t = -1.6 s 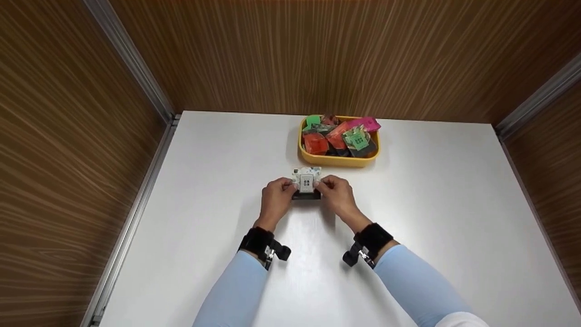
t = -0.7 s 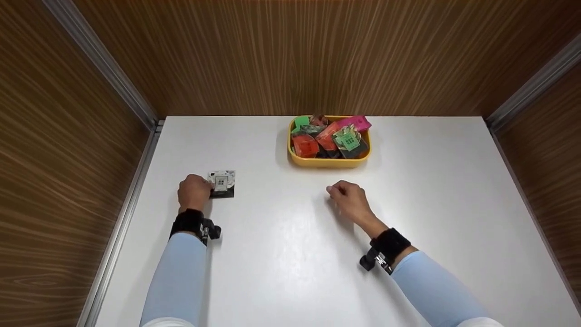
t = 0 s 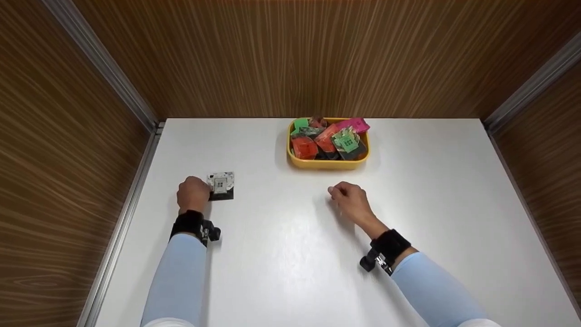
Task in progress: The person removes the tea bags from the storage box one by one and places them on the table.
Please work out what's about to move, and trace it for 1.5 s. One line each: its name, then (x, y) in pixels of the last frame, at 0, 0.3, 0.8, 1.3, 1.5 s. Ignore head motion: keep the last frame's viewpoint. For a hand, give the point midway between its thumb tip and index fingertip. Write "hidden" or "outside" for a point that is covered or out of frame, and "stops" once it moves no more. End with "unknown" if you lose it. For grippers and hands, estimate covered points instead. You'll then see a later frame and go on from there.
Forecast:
left hand: (213, 187) (213, 187) (222, 176) (277, 171) (290, 172)
right hand: (335, 189) (336, 189) (360, 157) (359, 139) (358, 139)

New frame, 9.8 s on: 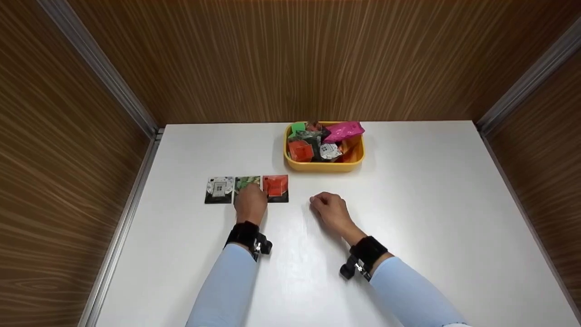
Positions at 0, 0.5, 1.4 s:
red and black tea bag: (276, 188) (277, 187) (265, 185)
left hand: (269, 193) (271, 189) (306, 165)
right hand: (316, 199) (316, 198) (325, 149)

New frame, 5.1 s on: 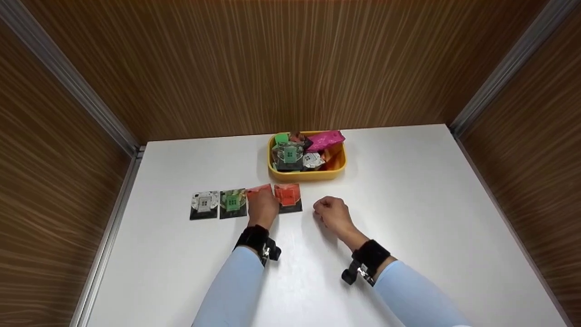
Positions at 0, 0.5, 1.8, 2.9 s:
left hand: (279, 198) (279, 200) (281, 196) (307, 170)
right hand: (319, 204) (317, 205) (320, 201) (333, 159)

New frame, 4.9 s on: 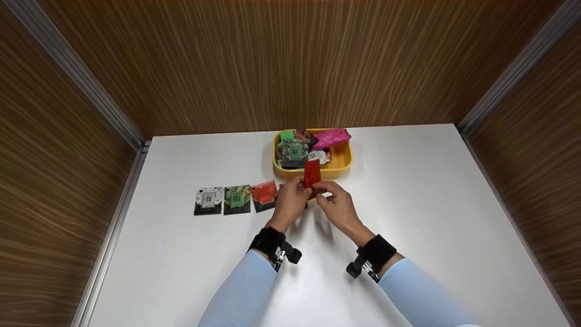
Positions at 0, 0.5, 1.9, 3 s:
red and black tea bag: (282, 189) (282, 189) (294, 193) (296, 194)
narrow red-orange sachet: (312, 174) (319, 194) stops
left hand: (316, 182) (318, 194) (293, 203) (301, 159)
right hand: (321, 188) (331, 198) (331, 201) (321, 155)

